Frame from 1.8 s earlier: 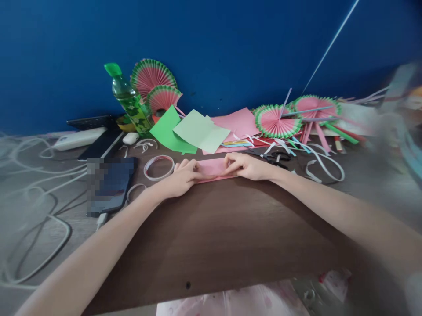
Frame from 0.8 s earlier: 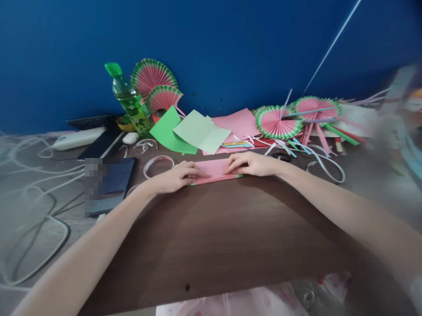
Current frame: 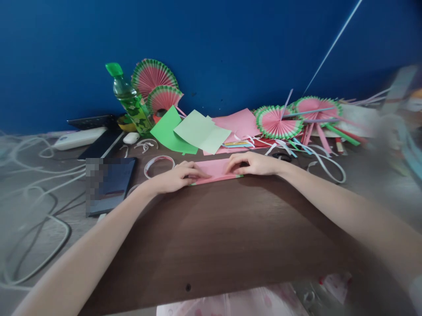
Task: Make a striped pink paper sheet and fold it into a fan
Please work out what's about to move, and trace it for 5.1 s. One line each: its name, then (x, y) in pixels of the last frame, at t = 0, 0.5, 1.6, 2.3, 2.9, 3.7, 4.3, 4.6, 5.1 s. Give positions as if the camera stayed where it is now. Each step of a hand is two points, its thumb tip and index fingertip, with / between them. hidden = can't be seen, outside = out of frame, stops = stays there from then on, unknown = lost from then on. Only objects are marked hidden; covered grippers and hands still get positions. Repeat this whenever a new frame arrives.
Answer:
pleated pink paper with green edges: (215, 171) (215, 171) (215, 166) (216, 182) (215, 185) (215, 185) stops
left hand: (197, 180)/(209, 178) (196, 180)/(208, 179) (201, 170)/(198, 174) (190, 174)/(193, 174) (191, 175)/(192, 177) (188, 176)/(192, 178) (193, 183)/(197, 186) (193, 191)/(199, 188) (197, 192)/(208, 178)
right hand: (234, 174)/(227, 175) (235, 171)/(229, 174) (236, 170)/(234, 174) (234, 168)/(230, 171) (232, 171)/(232, 174) (236, 172)/(234, 175) (240, 179)/(233, 181) (240, 185)/(235, 187) (236, 185)/(228, 183)

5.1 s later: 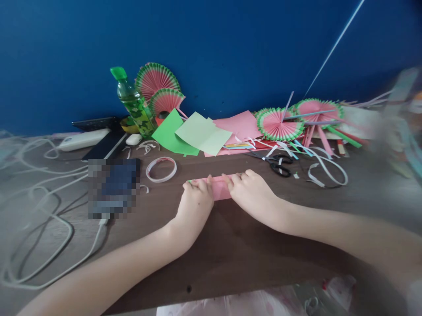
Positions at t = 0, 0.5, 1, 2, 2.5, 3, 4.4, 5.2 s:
pleated pink paper with green edges: (219, 188) (218, 189) (216, 186) (213, 187) (212, 178) (215, 173) stops
left hand: (198, 193)/(209, 179) (203, 183)/(206, 185) (200, 176)/(205, 176) (200, 173)/(208, 177) (196, 169)/(199, 171) (200, 179)/(198, 181) (198, 180)/(198, 180) (193, 179)/(214, 180)
right hand: (237, 186)/(229, 184) (233, 179)/(235, 184) (226, 172)/(234, 173) (232, 179)/(226, 179) (231, 162)/(228, 167) (234, 172)/(230, 175) (233, 174)/(231, 173) (234, 174)/(223, 180)

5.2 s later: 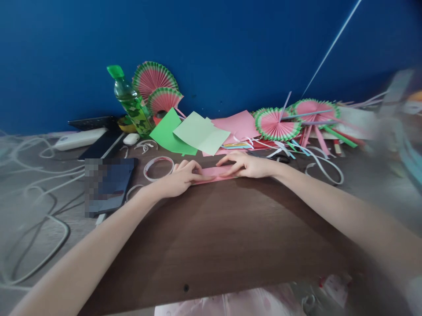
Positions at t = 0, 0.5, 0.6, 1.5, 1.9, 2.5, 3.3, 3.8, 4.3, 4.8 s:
left hand: (192, 178)/(212, 180) (203, 180)/(205, 177) (202, 176)/(202, 175) (191, 174)/(197, 173) (188, 174)/(194, 175) (192, 179)/(198, 181) (199, 184)/(206, 176) (202, 175)/(199, 177) (200, 172)/(200, 172) (202, 168)/(206, 167)
right hand: (232, 174)/(221, 179) (231, 170)/(229, 172) (229, 170)/(229, 172) (232, 169)/(229, 171) (236, 168)/(230, 172) (235, 169)/(229, 174) (236, 180)/(217, 170) (235, 171)/(230, 174) (229, 169)/(227, 170) (232, 166)/(229, 166)

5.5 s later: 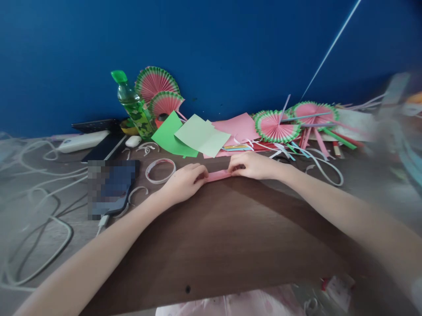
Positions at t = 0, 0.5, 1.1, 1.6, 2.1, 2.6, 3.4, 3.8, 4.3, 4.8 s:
left hand: (204, 179)/(205, 180) (202, 176)/(203, 178) (201, 175)/(202, 179) (199, 176)/(203, 178) (198, 176)/(202, 179) (199, 176)/(211, 177) (207, 174)/(209, 173) (204, 173)/(208, 174) (198, 175)/(205, 175) (195, 175)/(201, 177)

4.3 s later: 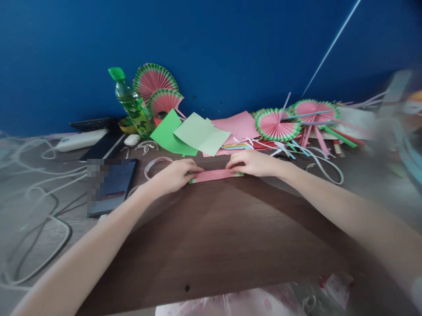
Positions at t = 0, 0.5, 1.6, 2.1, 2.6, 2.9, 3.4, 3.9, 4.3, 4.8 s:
pleated pink paper with green edges: (216, 175) (216, 174) (215, 174) (216, 174) (216, 175) (215, 175) (217, 175) (217, 174) (212, 169) (212, 167)
left hand: (197, 174)/(205, 173) (194, 174)/(200, 176) (191, 175)/(198, 175) (191, 178)/(198, 181) (193, 184)/(198, 186) (197, 186)/(204, 180) (199, 187)/(208, 175) (201, 180)/(203, 181) (198, 169)/(200, 171) (200, 166)/(202, 174)
right hand: (232, 170)/(227, 174) (237, 170)/(230, 173) (240, 166)/(231, 173) (241, 170)/(233, 174) (240, 176)/(234, 179) (238, 178)/(224, 174) (240, 178)/(224, 170) (231, 176)/(229, 178) (217, 175)/(217, 168) (222, 164)/(217, 166)

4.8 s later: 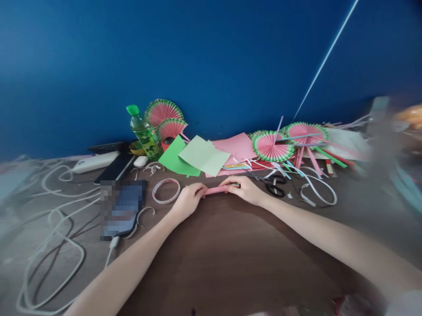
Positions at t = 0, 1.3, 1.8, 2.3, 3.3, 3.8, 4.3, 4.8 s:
pleated pink paper with green edges: (216, 190) (214, 174) (231, 142) (245, 130) (240, 135) stops
plain pink paper sheet: (233, 148) (233, 148) (233, 148) (233, 148) (233, 146) (235, 103) (242, 176) (232, 177)
left hand: (205, 189)/(207, 195) (197, 182)/(201, 181) (191, 182)/(195, 171) (191, 183)/(200, 182) (204, 188)/(205, 174) (211, 175)/(210, 166) (182, 180)/(186, 169) (180, 176)/(184, 167)
right hand: (225, 187)/(220, 188) (228, 175)/(226, 175) (250, 152)/(247, 152) (260, 140)/(256, 140) (241, 133)/(243, 134) (258, 92)/(258, 91) (257, 159)/(262, 158) (259, 159)/(260, 152)

